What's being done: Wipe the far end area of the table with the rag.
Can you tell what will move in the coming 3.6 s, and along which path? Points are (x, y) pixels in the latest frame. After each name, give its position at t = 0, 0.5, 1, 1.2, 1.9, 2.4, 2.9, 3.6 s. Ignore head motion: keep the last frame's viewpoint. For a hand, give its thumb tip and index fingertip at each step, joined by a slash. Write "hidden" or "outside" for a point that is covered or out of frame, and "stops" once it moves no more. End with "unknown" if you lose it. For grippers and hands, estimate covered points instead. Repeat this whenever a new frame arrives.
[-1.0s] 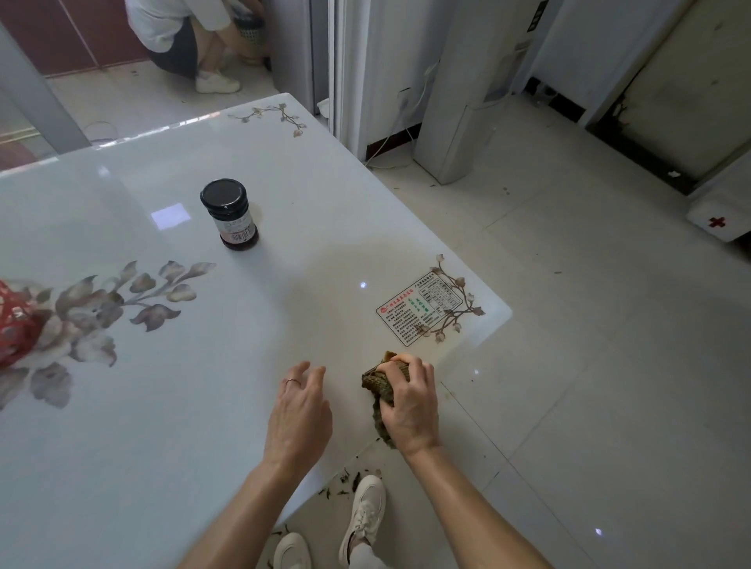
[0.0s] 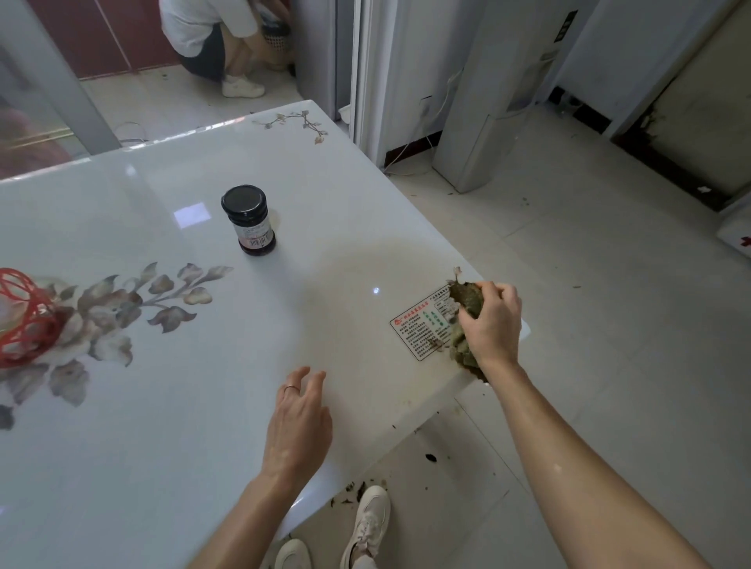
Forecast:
olive green rag: (466, 326) (450, 339) (407, 369) (390, 387) (367, 426) (327, 466) (318, 514) outside
left hand: (316, 407)/(319, 370) (327, 398)/(328, 363) (338, 402)/(339, 366) (333, 409)/(333, 373) (284, 448)/(287, 406) (242, 482)/(244, 435) (185, 528)/(182, 481) (160, 548)/(159, 498)
right hand: (458, 309)/(474, 290) (438, 341)/(449, 301) (407, 380)/(413, 340) (384, 399)/(394, 357) (366, 444)/(373, 408) (329, 483)/(332, 443) (318, 497)/(329, 464) outside/(290, 532)

